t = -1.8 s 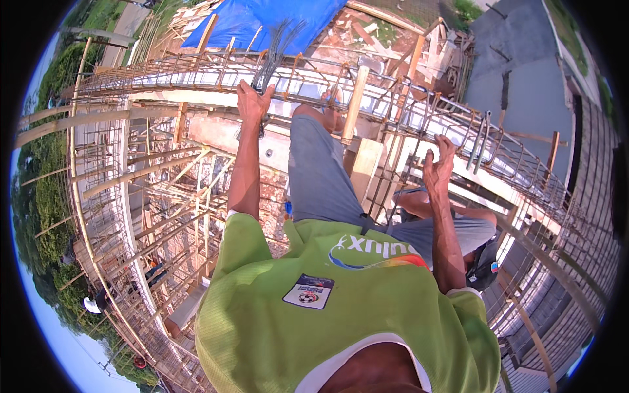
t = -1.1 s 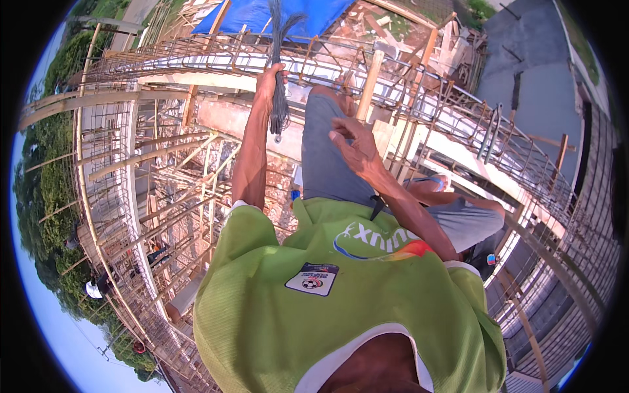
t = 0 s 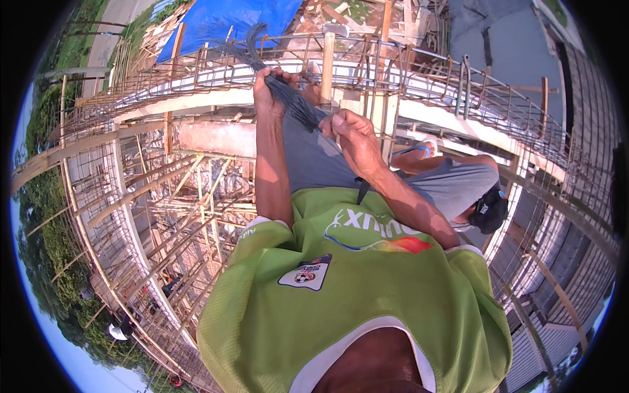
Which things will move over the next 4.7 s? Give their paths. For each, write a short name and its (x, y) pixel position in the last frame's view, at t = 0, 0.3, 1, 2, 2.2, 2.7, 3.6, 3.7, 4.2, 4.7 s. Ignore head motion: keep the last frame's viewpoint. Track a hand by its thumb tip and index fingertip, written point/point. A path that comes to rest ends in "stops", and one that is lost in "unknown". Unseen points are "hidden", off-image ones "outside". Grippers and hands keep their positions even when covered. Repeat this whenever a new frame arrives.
bundle of grey tie wires: (270, 79) (258, 72) (252, 65) (227, 63) (235, 57) stops
thin strand of tie wire: (324, 133) (349, 133) (431, 89) (447, 106) (438, 103) (362, 94) (325, 30) (341, 27) (366, 79) (371, 79)
left hand: (265, 67)/(272, 70) (250, 55)/(255, 57) (243, 49)/(249, 50) (239, 59)/(209, 60) (267, 41)/(264, 45) (357, 35)/(368, 37) (311, 20)/(326, 19) (326, 19)/(343, 19) (322, 20)/(339, 17) (327, 16)/(348, 15)
right hand: (335, 118)/(329, 130) (389, 110)/(389, 132) (449, 92)/(443, 84) (485, 110)/(474, 106) (480, 109)/(471, 107) (379, 144)/(374, 149) (411, 136)/(413, 123) (399, 131)/(404, 111) (400, 117)/(396, 120) (390, 118)/(386, 126)

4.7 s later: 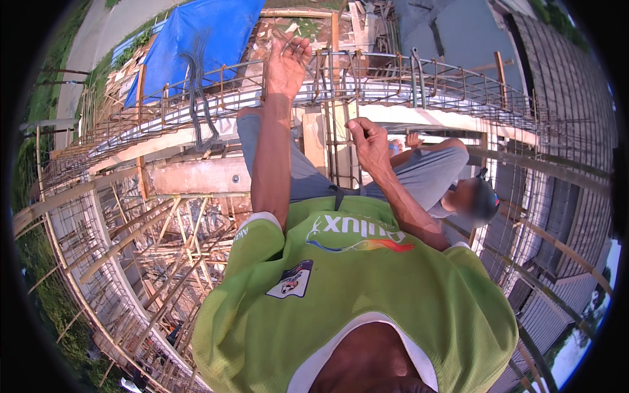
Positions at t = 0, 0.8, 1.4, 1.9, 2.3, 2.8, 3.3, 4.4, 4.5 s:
thin strand of tie wire: (326, 88) (304, 81) (354, 74) (378, 73) (376, 83) (380, 107) (364, 143) (359, 156) (384, 102)
left hand: (278, 37)/(297, 32) (216, 54)/(232, 47) (214, 66)/(224, 56) (364, 45)/(376, 53) (370, 60)/(373, 69) (342, 127)/(335, 132) (324, 104)/(318, 98) (316, 113)/(311, 112) (324, 128)/(322, 126)
right hand: (351, 122)/(349, 130) (404, 110)/(395, 111) (477, 96)/(470, 95) (378, 87)/(370, 91) (381, 101)/(385, 91) (421, 116)/(420, 112) (404, 158)/(410, 170) (414, 142)/(424, 158) (434, 82)/(439, 103)

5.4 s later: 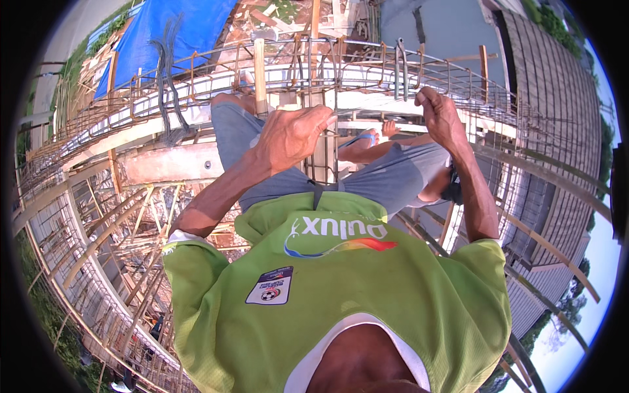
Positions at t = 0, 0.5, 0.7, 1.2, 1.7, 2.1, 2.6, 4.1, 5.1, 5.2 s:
thin strand of tie wire: (374, 106) (363, 107) (365, 105) (343, 108) (284, 54) (329, 33) (353, 51) (322, 63) (340, 73) (334, 76)
left hand: (327, 120)/(326, 114) (318, 107)/(307, 103) (301, 114)/(294, 119) (259, 121)/(283, 119) (311, 38)/(308, 22) (325, 24)/(332, 18) (345, 43)/(347, 40) (302, 60)/(299, 58) (321, 77)/(322, 68) (315, 89)/(319, 83)
right hand: (412, 101)/(416, 109) (406, 118)/(409, 121) (427, 105)/(428, 104) (414, 114)/(413, 111) (336, 67)/(337, 67) (360, 59)/(363, 50) (363, 76)/(363, 71) (327, 83)/(334, 71) (347, 88)/(351, 78) (349, 78)/(352, 76)

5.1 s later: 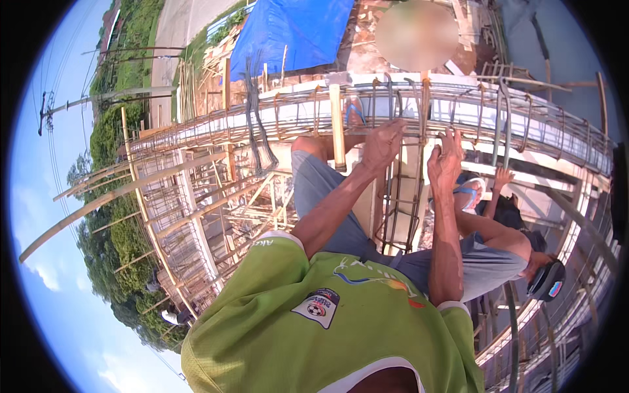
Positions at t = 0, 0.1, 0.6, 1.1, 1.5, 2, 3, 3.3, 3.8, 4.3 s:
thin strand of tie wire: (428, 126) (422, 128) (420, 104) (433, 94) (426, 118) (430, 117) (417, 99) (418, 103) (423, 110) (422, 110)
hammer with wooden handle: (337, 120) (337, 120) (337, 120) (337, 120) (337, 120) (337, 120) (337, 120) (337, 120) (333, 51) hidden
left hand: (405, 133)/(407, 119) (401, 143)/(406, 135) (416, 118)/(416, 118) (414, 126)/(400, 108) (410, 138)/(402, 117) (401, 137)/(390, 115) (389, 93)/(400, 85) (402, 104)/(407, 100) (370, 100)/(360, 99) (331, 61)/(324, 54)
right hand: (436, 144)/(442, 131) (440, 131)/(445, 127) (434, 110)/(428, 102) (428, 104)/(424, 98) (454, 123)/(455, 123) (467, 131)/(470, 129) (424, 116)/(431, 121) (420, 106)/(427, 121) (427, 112)/(425, 117) (431, 111)/(426, 113)

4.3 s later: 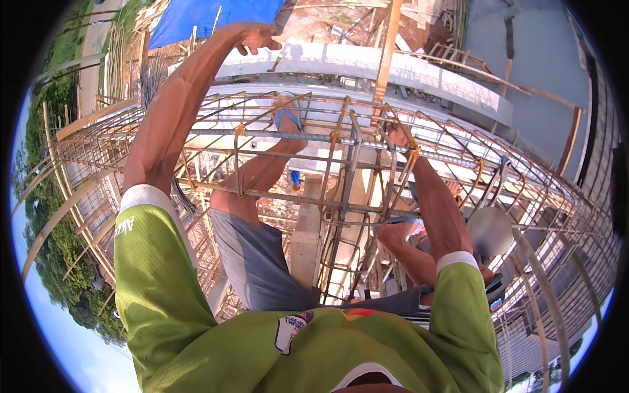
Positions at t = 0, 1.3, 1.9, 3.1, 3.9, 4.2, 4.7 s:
thin strand of tie wire: (383, 123) (381, 108) (381, 119) (385, 116) (405, 115) stops
left hand: (275, 50)/(268, 35) (365, 102)/(371, 94) (358, 113)/(355, 115) (364, 106)/(357, 107) (396, 119)/(389, 119) (413, 108)/(405, 112) (400, 103)/(406, 106)
right hand: (395, 126)/(388, 128) (395, 137)/(384, 121) (390, 135)/(392, 135) (383, 135)/(385, 131) (396, 125)/(397, 112) (397, 108)/(400, 109) (404, 118)/(398, 118)

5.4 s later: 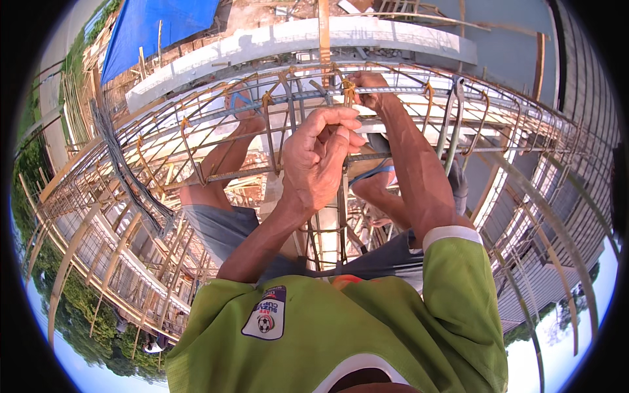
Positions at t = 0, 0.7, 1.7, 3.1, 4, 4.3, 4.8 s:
thin strand of tie wire: (349, 81) (359, 75) (358, 75) (355, 73) (360, 67) (365, 67) (360, 83)
left hand: (349, 126)/(357, 107) (355, 81)/(361, 81) (381, 88)/(379, 81) (259, 60)/(254, 48) (269, 58)/(263, 56) (269, 59)/(265, 55) (262, 60)/(258, 53)
right hand: (348, 78)/(345, 78) (354, 65)/(352, 66) (350, 73)/(352, 70) (349, 65)/(347, 71) (360, 75)/(354, 63) (359, 72)/(353, 65) (356, 67)/(350, 72)

